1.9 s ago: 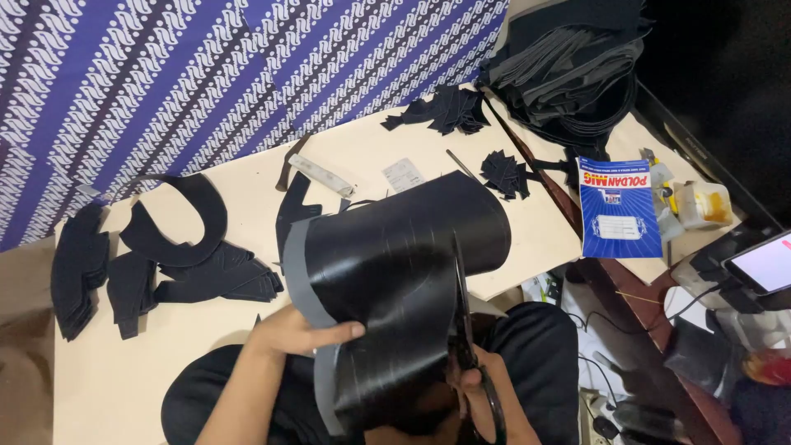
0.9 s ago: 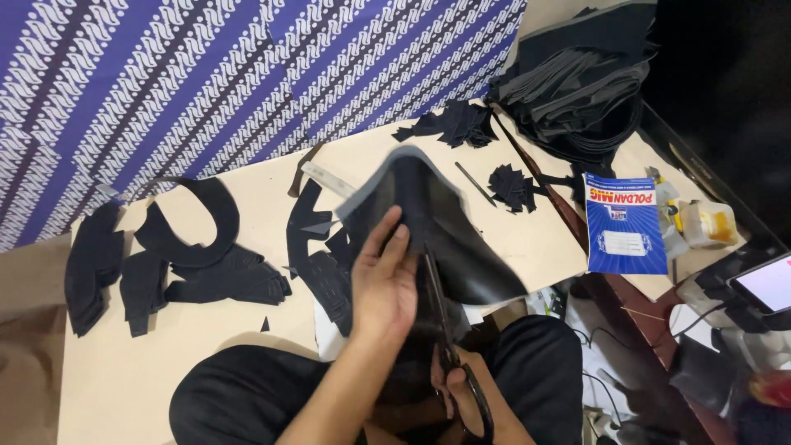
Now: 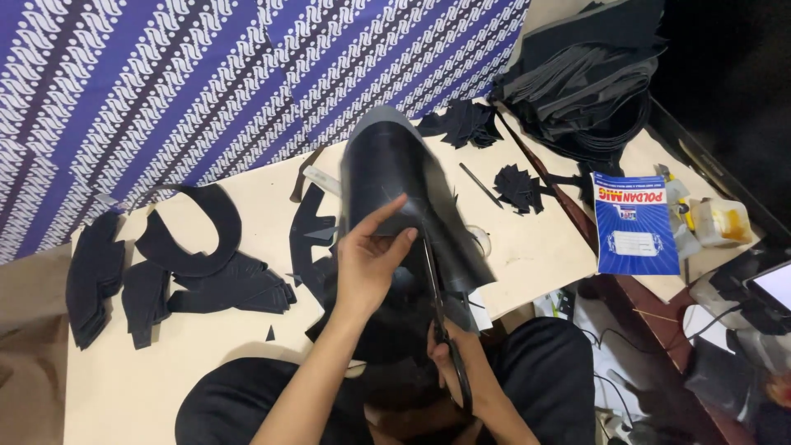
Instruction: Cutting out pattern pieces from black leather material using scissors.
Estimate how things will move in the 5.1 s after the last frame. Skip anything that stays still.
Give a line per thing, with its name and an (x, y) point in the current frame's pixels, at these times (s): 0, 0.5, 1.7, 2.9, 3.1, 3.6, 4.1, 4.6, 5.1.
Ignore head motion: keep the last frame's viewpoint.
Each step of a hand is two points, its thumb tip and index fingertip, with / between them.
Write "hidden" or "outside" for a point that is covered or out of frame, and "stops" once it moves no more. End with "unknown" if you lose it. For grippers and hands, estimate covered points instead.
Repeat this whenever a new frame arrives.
large black scissors: (440, 321) (459, 332) (454, 361) (475, 357) (475, 366) (477, 372) (473, 371) (474, 367) (468, 371)
black leather sheet: (405, 241) (418, 247) (428, 276) (448, 300) (450, 302) (448, 300) (444, 293) (439, 284) (433, 273)
left hand: (412, 232)/(405, 200) (437, 249)/(429, 214) (431, 271)/(421, 238) (439, 300)/(434, 248) (434, 310)/(433, 251) (440, 314)/(438, 253) (443, 309)/(436, 248) (435, 296)/(429, 250) (438, 295)/(427, 249)
right hand: (436, 347)/(433, 357) (456, 359)/(449, 371) (446, 375)/(446, 399) (502, 373)/(452, 397) (513, 396)/(473, 409) (500, 403)/(479, 415) (487, 399)/(473, 412) (500, 394)/(459, 403) (477, 386)/(449, 407)

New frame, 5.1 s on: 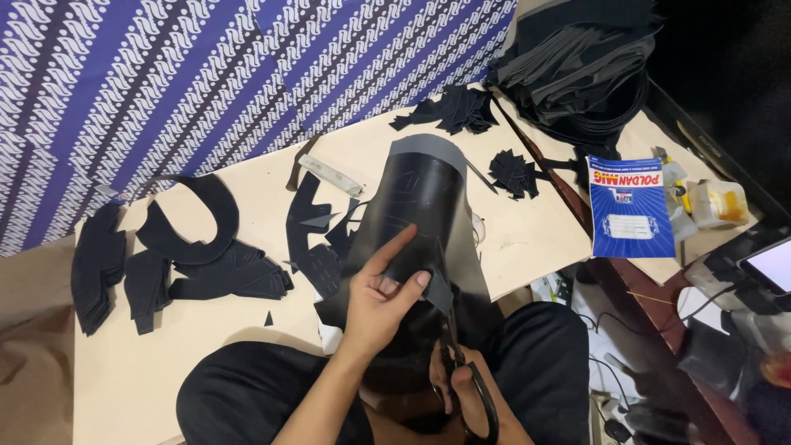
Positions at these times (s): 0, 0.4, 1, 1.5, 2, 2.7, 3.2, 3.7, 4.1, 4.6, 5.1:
large black scissors: (454, 349) (447, 350) (440, 354) (433, 336) (437, 339) (437, 316) (433, 314) (427, 313) (426, 306) (413, 284) (416, 295)
black leather sheet: (418, 253) (411, 246) (425, 246) (394, 244) (393, 247) (406, 234) (399, 230) (403, 225) (409, 228) (392, 208) (392, 235)
left hand: (422, 274)/(413, 230) (427, 276)/(412, 229) (414, 260)/(411, 233) (392, 258)/(396, 221) (391, 265)/(398, 225) (400, 255)/(396, 214) (378, 225)/(367, 188) (399, 244)/(389, 191) (400, 252)/(391, 198) (389, 219)/(379, 161) (392, 246)/(389, 199)
right hand: (461, 361)/(437, 384) (448, 355)/(429, 382) (433, 365)/(423, 387) (435, 355)/(428, 369) (423, 348)/(437, 376) (438, 328)/(434, 349) (429, 332)/(439, 358) (423, 343)/(425, 354) (426, 328)/(421, 346) (406, 310)/(407, 321) (411, 316)/(414, 336)

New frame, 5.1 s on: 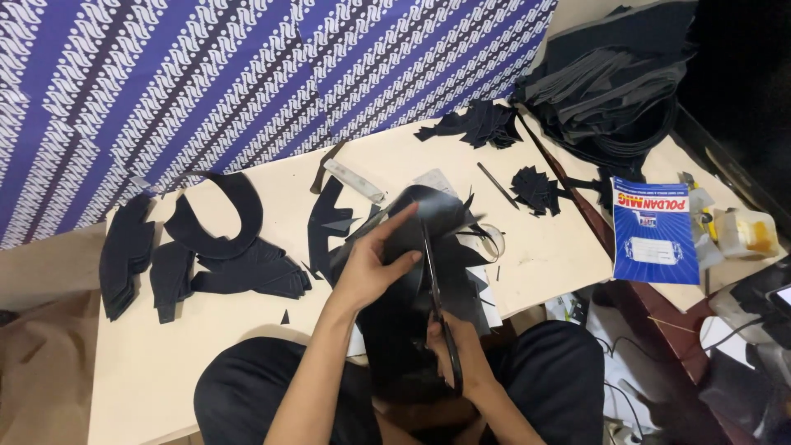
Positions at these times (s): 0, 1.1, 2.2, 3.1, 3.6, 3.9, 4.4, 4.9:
large black scissors: (436, 303) (453, 327) (457, 343) (459, 349) (449, 352) (449, 347) (450, 356) (444, 354)
black leather sheet: (418, 241) (413, 257) (426, 258) (443, 252) (445, 253) (451, 257) (448, 263) (434, 270)
left hand: (418, 253)/(418, 206) (442, 273)/(439, 236) (432, 275)/(434, 238) (437, 286)/(434, 237) (418, 264)/(410, 232) (428, 281)/(420, 222) (415, 275)/(411, 225) (418, 286)/(421, 234)
right hand: (431, 323)/(431, 344) (446, 346)/(438, 356) (452, 356)/(452, 379) (460, 363)/(442, 374) (441, 372)/(441, 389) (449, 367)/(432, 374) (439, 377)/(446, 400) (439, 373)/(430, 390)

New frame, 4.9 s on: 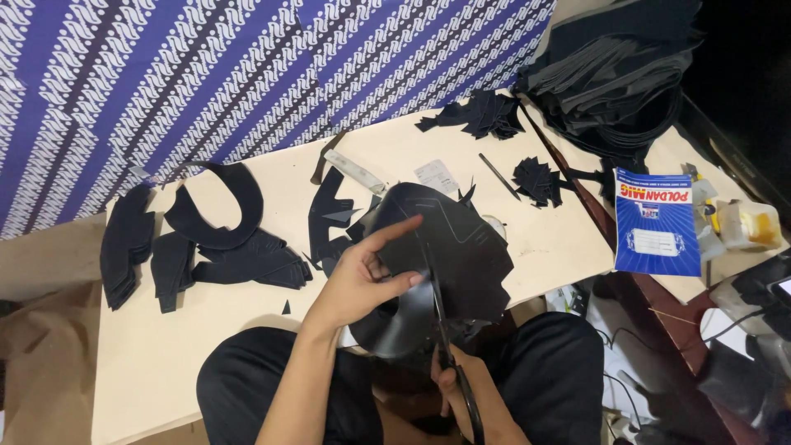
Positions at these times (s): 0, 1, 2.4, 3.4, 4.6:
large black scissors: (445, 344) (449, 339) (444, 321) (436, 304) (441, 340)
black leather sheet: (435, 260) (434, 259) (415, 271) (411, 266) (416, 277)
left hand: (419, 275)/(422, 224) (425, 268)/(416, 215) (416, 253)/(410, 202) (410, 250)/(405, 200) (401, 296)/(420, 244)
right hand: (440, 363)/(431, 379) (447, 359)/(438, 375) (434, 339)/(416, 329) (422, 311)/(432, 335) (444, 365)/(428, 368)

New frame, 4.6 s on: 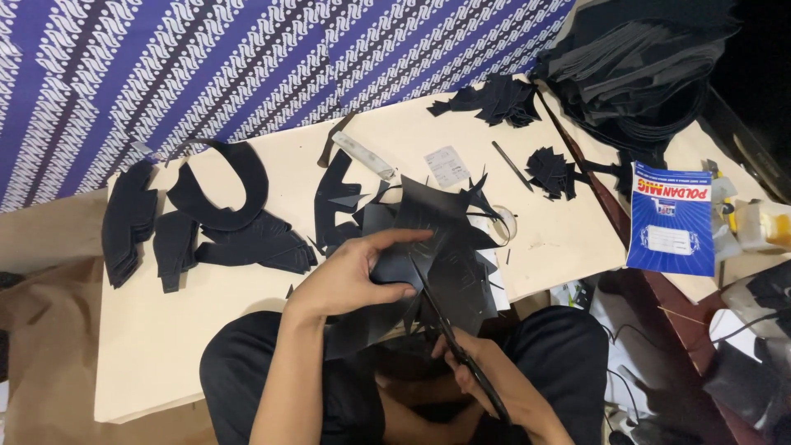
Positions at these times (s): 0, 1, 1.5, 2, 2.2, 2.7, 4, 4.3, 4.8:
large black scissors: (449, 334) (451, 339) (453, 339) (453, 339) (452, 341) (460, 339) (467, 347) stops
black leather sheet: (426, 269) (422, 275) (424, 273) (426, 271) (426, 269) (430, 271) (441, 266) stops
left hand: (410, 289)/(431, 235) (418, 295)/(436, 233) (420, 294)/(438, 233) (420, 285)/(430, 218) (416, 272)/(426, 218) (422, 276)/(433, 223) (429, 271)/(434, 218) (437, 272)/(438, 218) (432, 267)/(434, 210)
right hand: (451, 360)/(433, 360) (463, 369)/(447, 373) (458, 367)/(460, 379) (458, 371)/(464, 384) (462, 376)/(450, 386) (465, 366)/(465, 379) (475, 367)/(464, 373) (450, 352)/(464, 374) (467, 360)/(450, 370)

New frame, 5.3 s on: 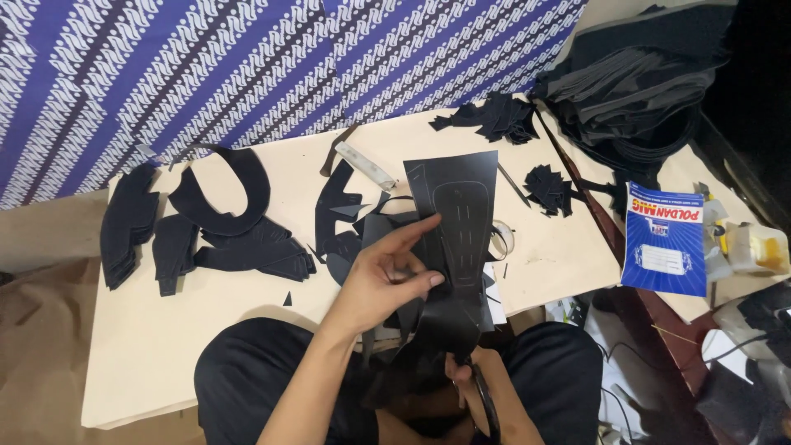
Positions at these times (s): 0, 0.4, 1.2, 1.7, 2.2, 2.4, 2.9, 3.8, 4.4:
large black scissors: (468, 361) (464, 353) (455, 338) (447, 336) (450, 326) (450, 323) (453, 303) (449, 299) (447, 342)
black leather sheet: (447, 269) (442, 269) (447, 266) (436, 265) (441, 272) (440, 272) (432, 268) (399, 273) (377, 311)
left hand: (440, 277)/(439, 219) (437, 276)/(427, 205) (439, 272)/(432, 214) (423, 251)/(413, 199) (434, 263)/(426, 208) (435, 264)/(427, 208) (441, 265)/(434, 212) (395, 220)/(393, 203) (401, 275)/(402, 288)
right hand: (439, 346)/(452, 377) (443, 356)/(430, 371) (448, 349)/(422, 345) (438, 354)/(428, 368) (442, 342)/(438, 358) (440, 343)/(431, 356) (445, 318)/(416, 290) (440, 316)/(436, 324) (435, 345)/(445, 362)

